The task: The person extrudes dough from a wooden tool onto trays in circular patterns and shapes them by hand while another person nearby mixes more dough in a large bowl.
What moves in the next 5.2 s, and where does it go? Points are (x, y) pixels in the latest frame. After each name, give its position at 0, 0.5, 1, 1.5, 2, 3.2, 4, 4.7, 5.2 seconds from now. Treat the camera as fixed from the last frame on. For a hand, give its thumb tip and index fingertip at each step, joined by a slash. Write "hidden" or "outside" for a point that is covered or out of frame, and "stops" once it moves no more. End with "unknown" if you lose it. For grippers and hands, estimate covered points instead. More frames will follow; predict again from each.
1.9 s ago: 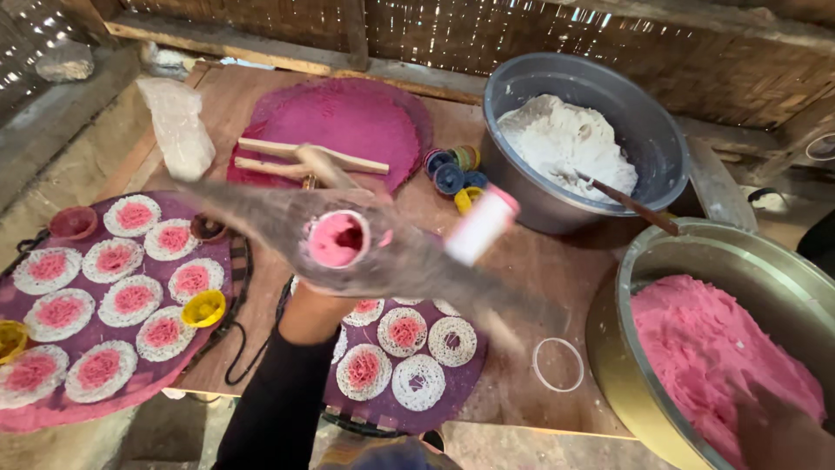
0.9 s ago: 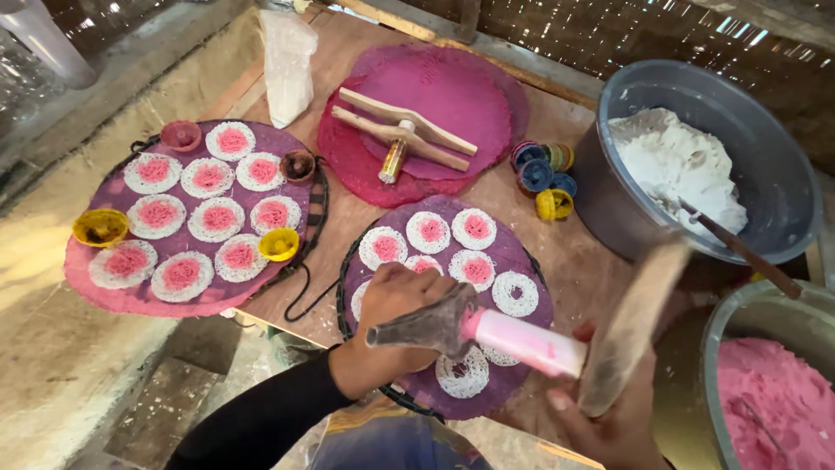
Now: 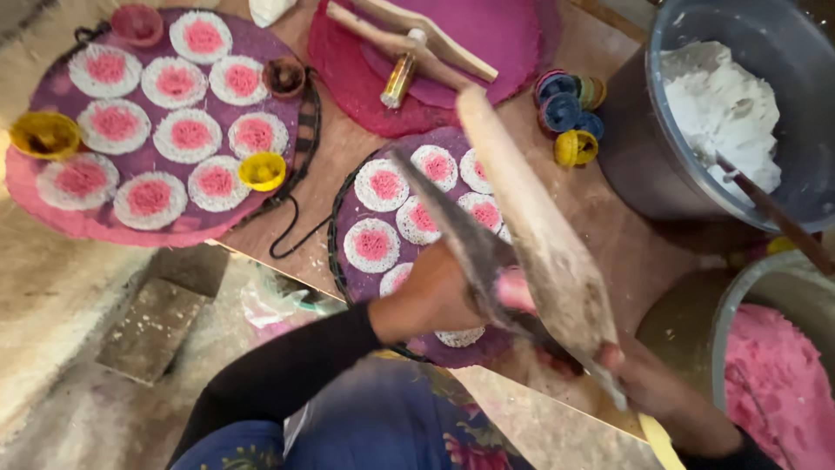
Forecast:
dark wooden press barrel with red nozzle: (493, 281) (487, 301) (456, 309) (479, 297) (623, 263) (655, 334) (457, 283) (419, 282) (465, 286)
worn wooden plunger with pink-stained piston: (555, 261) (526, 282) (487, 296) (521, 284) (715, 280) (706, 386) (495, 254) (439, 257) (499, 268)
purple mesh tray of dough rounds: (424, 235) (424, 235) (424, 235) (424, 235) (443, 245) (466, 251) (453, 235) stops
left hand: (509, 316)/(507, 265) (361, 181)/(435, 186) (369, 206)/(392, 234) (392, 185)/(445, 201) (388, 364)/(393, 367) (360, 222)/(361, 222) (314, 129)/(425, 118) (313, 177)/(339, 198) (357, 158)/(390, 188)
right hand: (610, 357)/(565, 316) (596, 327)/(552, 352) (546, 340)/(535, 358) (566, 353)/(543, 341) (674, 350)/(602, 291) (643, 425)/(601, 347) (565, 317)/(527, 349) (509, 294)/(506, 309) (575, 313)/(546, 340)

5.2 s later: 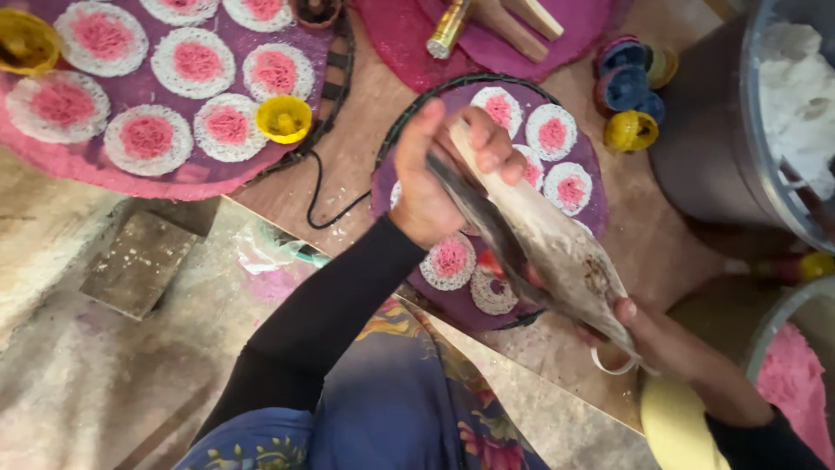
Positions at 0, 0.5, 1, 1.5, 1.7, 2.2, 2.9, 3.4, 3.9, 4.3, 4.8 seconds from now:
dark wooden press barrel with red nozzle: (517, 268) (522, 276) (545, 238) (672, 287) (673, 291) (671, 264) stops
worn wooden plunger with pink-stained piston: (564, 255) (568, 271) (618, 256) (660, 262) (665, 265) (651, 216) stops
purple mesh tray of dough rounds: (493, 202) (493, 202) (493, 202) (493, 202) (493, 202) (491, 196) (477, 211) (461, 178) (157, 43) (168, 39) (173, 58)
left hand: (428, 114)/(463, 155) (488, 142)/(501, 174) (538, 75)/(605, 123) (379, 202)/(365, 164) (379, 213)/(358, 172) (370, 237)/(348, 189) (370, 232)/(352, 215) (259, 225)/(262, 163) outside outside (188, 79)/(181, 67)
right hand: (628, 307)/(582, 324) (601, 314)/(582, 349) (605, 338)/(583, 304) (617, 317)/(654, 324) (628, 310)/(677, 318) (620, 221)/(627, 209) (593, 206)/(597, 196) (605, 194)/(605, 184) (334, 72)/(343, 63) (325, 69)/(333, 60) (639, 118)/(674, 110)

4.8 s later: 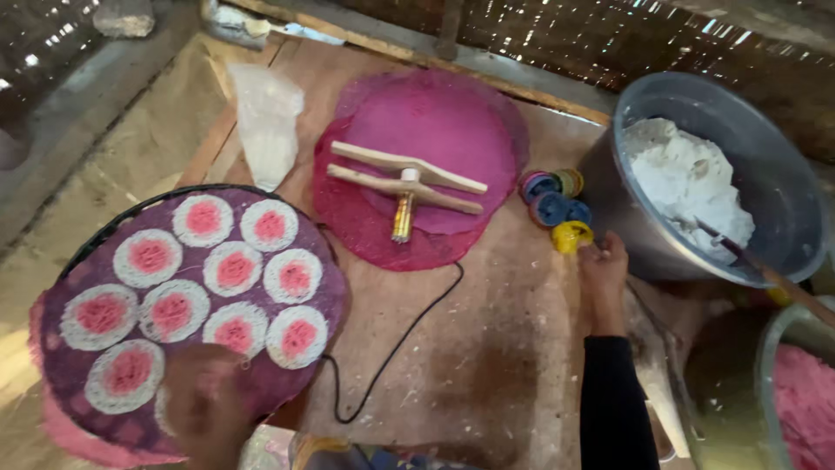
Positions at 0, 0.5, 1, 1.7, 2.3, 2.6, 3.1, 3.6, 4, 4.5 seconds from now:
yellow cup with dark marks: (571, 236) (474, 276) (415, 278) (410, 291) (233, 418) (245, 406) stops
yellow cup: hidden (478, 272) (447, 260) stops
blue cup: (551, 209) (551, 209) (550, 213) (370, 401) outside outside (51, 388) (53, 373) stops
magenta cup: hidden hidden hidden hidden hidden hidden outside (75, 466) (116, 235) (140, 204)
reddish-brown cup: hidden hidden hidden hidden hidden hidden hidden hidden (64, 463) (118, 419)
left hand: (228, 362)/(222, 356) (483, 341)/(451, 304) (453, 306)/(439, 291) (352, 388)/(361, 369) outside outside outside outside outside (2, 427)/(64, 378)
right hand: (578, 239)/(602, 225) (502, 302)/(503, 290) (556, 215)/(560, 206) (403, 281)/(398, 265) (152, 434)/(140, 424) outside outside outside (58, 233)/(60, 225) (68, 398)/(38, 387)

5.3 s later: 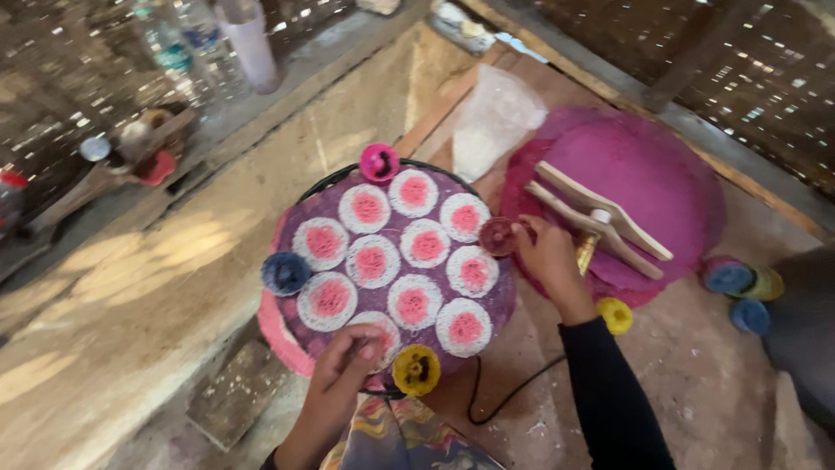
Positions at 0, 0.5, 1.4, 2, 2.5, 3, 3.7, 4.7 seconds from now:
second purple mesh tray: hidden (730, 214) (730, 214) (742, 145) (821, 131) outside (617, 451) (626, 431)
wooden press barrel with gold nozzle: (594, 232) (594, 232) (593, 238) (570, 224) (567, 225) (569, 233) (625, 304) (563, 393)
pale wooden plunger: (605, 211) (605, 211) (600, 216) (578, 195) (574, 201) (578, 210) (652, 270) (570, 340)
yellow cup: (614, 315) (621, 313) (797, 408) stops
reddish-brown cup: (500, 236) (479, 240) stops
stack of pink mesh sheets: (607, 209) (607, 209) (607, 209) (605, 192) (597, 227) stops
left hand: (368, 352)/(376, 341) (501, 409)/(506, 401) (630, 276)/(600, 245) (610, 254)/(595, 254) (600, 254)/(580, 246) (613, 262)/(582, 251) (715, 360)/(714, 332) (656, 454)/(640, 396)
right hand: (515, 225)/(522, 216) (632, 331)/(663, 296) (718, 280)/(720, 275) (808, 217)/(775, 206) outside outside outside outside

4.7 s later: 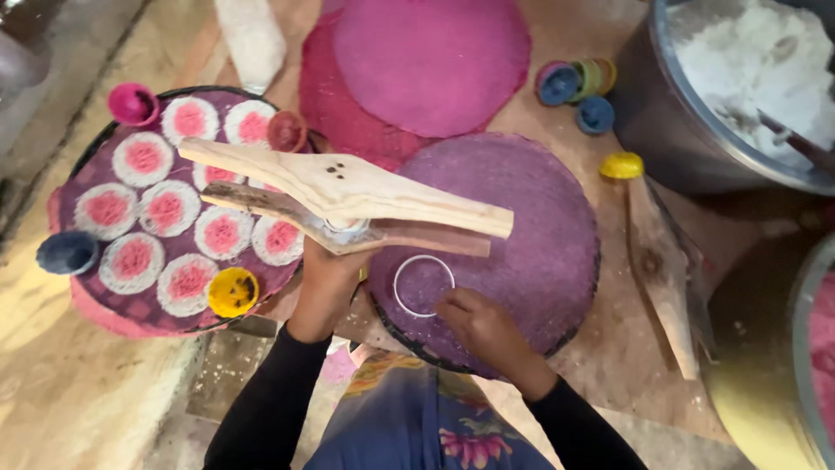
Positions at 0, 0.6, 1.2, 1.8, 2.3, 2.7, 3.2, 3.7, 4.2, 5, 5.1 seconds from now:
wooden press barrel with gold nozzle: (342, 235) (357, 274) (346, 289) (349, 298) (341, 286) (325, 307) (347, 237) (264, 297) (267, 298) (265, 321) (254, 342)
pale wooden plunger: (342, 185) (421, 241) (375, 268) (374, 278) (378, 270) (354, 287) (407, 228) (276, 250) (280, 252) (281, 279) (295, 297)
white plastic ring: (424, 286) (380, 294) (380, 294) (380, 294) (380, 294) (380, 294) (380, 294) (374, 299) (376, 295) (383, 225) (383, 225)
left hand: (380, 246)/(357, 202) (329, 317)/(299, 187) (211, 207)/(243, 230) (226, 226)/(254, 250) (240, 220)/(262, 247) (208, 239)/(236, 265) (374, 309)/(368, 246) (314, 278)/(278, 240) (317, 281)/(285, 246) (313, 282)/(266, 261) (323, 291)/(286, 267)
right hand: (448, 319)/(442, 309) (456, 309)/(436, 288) (425, 277)/(446, 301) (420, 291)/(444, 304) (415, 294)/(454, 293) (392, 310)/(436, 318) (437, 270)/(460, 293) (354, 334)/(330, 297) (371, 335)/(352, 272) (424, 199)/(427, 149) (449, 225)/(435, 189)

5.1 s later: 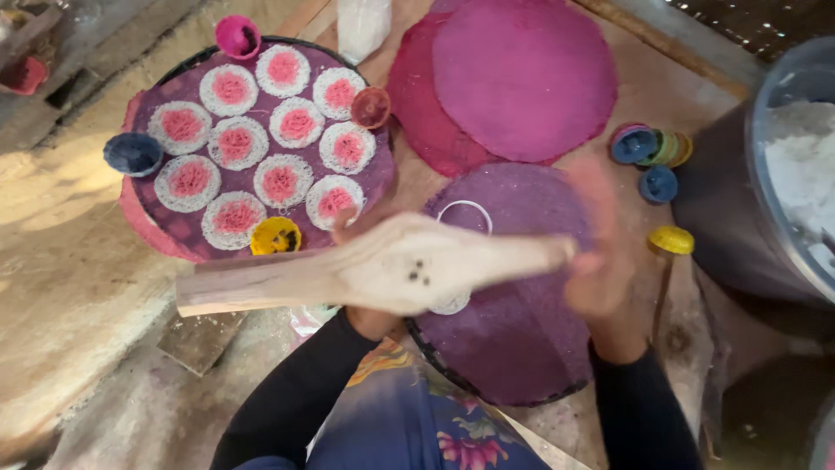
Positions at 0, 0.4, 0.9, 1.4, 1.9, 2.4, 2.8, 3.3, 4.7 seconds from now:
wooden press barrel with gold nozzle: (359, 298) (538, 296) (479, 312) (480, 335) (424, 195) (451, 284) (430, 261) (470, 267) (519, 310)
pale wooden plunger: (407, 268) (591, 283) (679, 384) (746, 264) (561, 257) (551, 339) (540, 348) (581, 311) (516, 204)
left hand: (431, 271)/(412, 238) (520, 282)/(522, 263) (450, 349)/(461, 312) (502, 358)/(520, 314) (484, 222)/(478, 192) (489, 280)/(509, 273) (451, 303)/(473, 269) (495, 283)/(525, 257) (508, 273)/(514, 248)
right hand: (590, 247)/(578, 210) (628, 132)/(625, 90) (645, 324)/(720, 283) outside (713, 252)/(713, 218) (618, 339)/(591, 313) (619, 266)/(595, 264) (651, 297)/(633, 274) (807, 172)/(793, 164)

